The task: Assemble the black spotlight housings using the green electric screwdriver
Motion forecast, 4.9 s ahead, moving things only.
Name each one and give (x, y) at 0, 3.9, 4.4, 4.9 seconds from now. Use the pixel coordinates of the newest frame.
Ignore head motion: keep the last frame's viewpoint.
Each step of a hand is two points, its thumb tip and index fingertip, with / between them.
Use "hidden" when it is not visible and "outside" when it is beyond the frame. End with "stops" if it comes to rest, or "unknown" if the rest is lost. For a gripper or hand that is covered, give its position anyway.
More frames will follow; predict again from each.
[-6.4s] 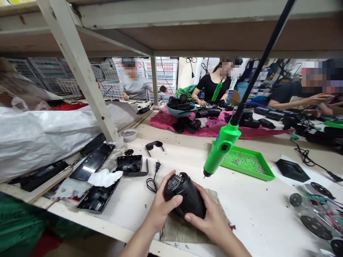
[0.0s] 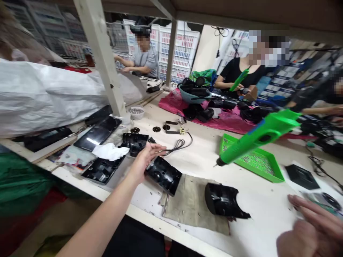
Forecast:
glossy black housing half: (163, 175) hidden (150, 167) (150, 167)
glossy black housing half: hidden hidden (189, 118) (175, 209)

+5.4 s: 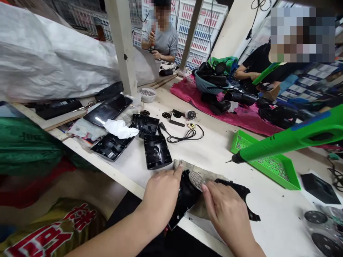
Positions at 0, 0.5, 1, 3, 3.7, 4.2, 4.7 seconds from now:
black housing half with round end: (238, 197) (238, 197) (238, 197) (238, 197) (238, 197) (238, 197) (249, 203)
glossy black housing half: (181, 199) (184, 200) (186, 200) (174, 231) (186, 208) (186, 181) (186, 177)
clear honeycomb lens disc: (197, 180) (195, 182) (195, 182) (178, 213) (195, 179) (197, 162) (196, 161)
left hand: (172, 180)/(181, 166) (171, 181)/(181, 169) (172, 181)/(182, 173) (183, 226)/(178, 187) (185, 173)/(189, 169) (196, 161)/(191, 147) (247, 224)/(262, 207)
right hand: (205, 187)/(206, 197) (202, 186)/(202, 192) (202, 187)/(204, 200) (197, 237)/(178, 191) (273, 219)/(241, 187) (263, 223)/(261, 208) (272, 220)/(261, 213)

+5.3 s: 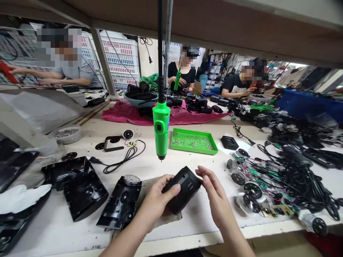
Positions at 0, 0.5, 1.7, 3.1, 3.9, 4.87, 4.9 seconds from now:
green electric screwdriver: (161, 130) (161, 130) (161, 130) (161, 130) (161, 131) (186, 189) (186, 189)
black housing half with round end: (182, 190) (193, 192) (203, 186) (178, 208) (162, 218) (160, 212) (159, 212)
left hand: (181, 183)/(180, 182) (178, 182)/(181, 174) (172, 227)/(179, 204) (172, 206)/(176, 187) (147, 203)/(159, 191) (146, 196)/(155, 188) (146, 195)/(155, 188)
right hand: (203, 177)/(197, 170) (200, 208)/(196, 183) (209, 195)/(203, 171) (191, 200)/(184, 191) (157, 150)/(164, 136) (196, 196)/(191, 162) (197, 199)/(192, 163)

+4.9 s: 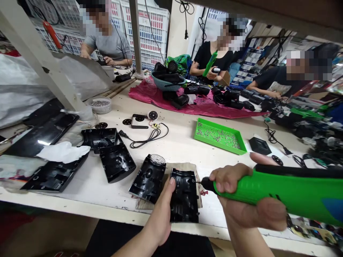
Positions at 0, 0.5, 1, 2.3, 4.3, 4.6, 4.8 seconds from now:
green electric screwdriver: (279, 191) (280, 196) (274, 193) (275, 204) hidden hidden hidden
black housing half with round end: (184, 196) (183, 196) (184, 195) (184, 196) (192, 203) (140, 202) (103, 201)
left hand: (173, 177)/(179, 172) (171, 174)/(182, 171) (171, 174)/(181, 170) (171, 176)/(178, 173) (187, 226)/(187, 183) unknown
right hand: (281, 205)/(259, 158) (273, 203)/(254, 160) (259, 198)/(245, 164) (245, 209)/(235, 177) unknown

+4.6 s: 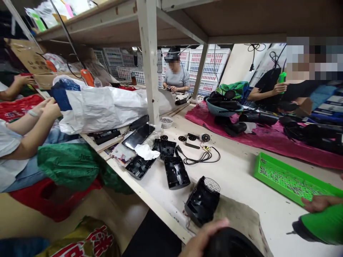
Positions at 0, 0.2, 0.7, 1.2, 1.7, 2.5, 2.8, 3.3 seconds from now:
black housing half with round end: (203, 220) (174, 202) (124, 170) (131, 190) (118, 171) (99, 195) (105, 193) (108, 197)
glossy black housing half: (176, 173) (176, 173) (176, 173) (183, 159) (166, 158) (113, 183) (119, 185) (127, 187)
crumpled white tissue: (147, 152) (147, 152) (147, 152) (147, 152) (147, 152) (145, 158) (148, 134) (146, 138)

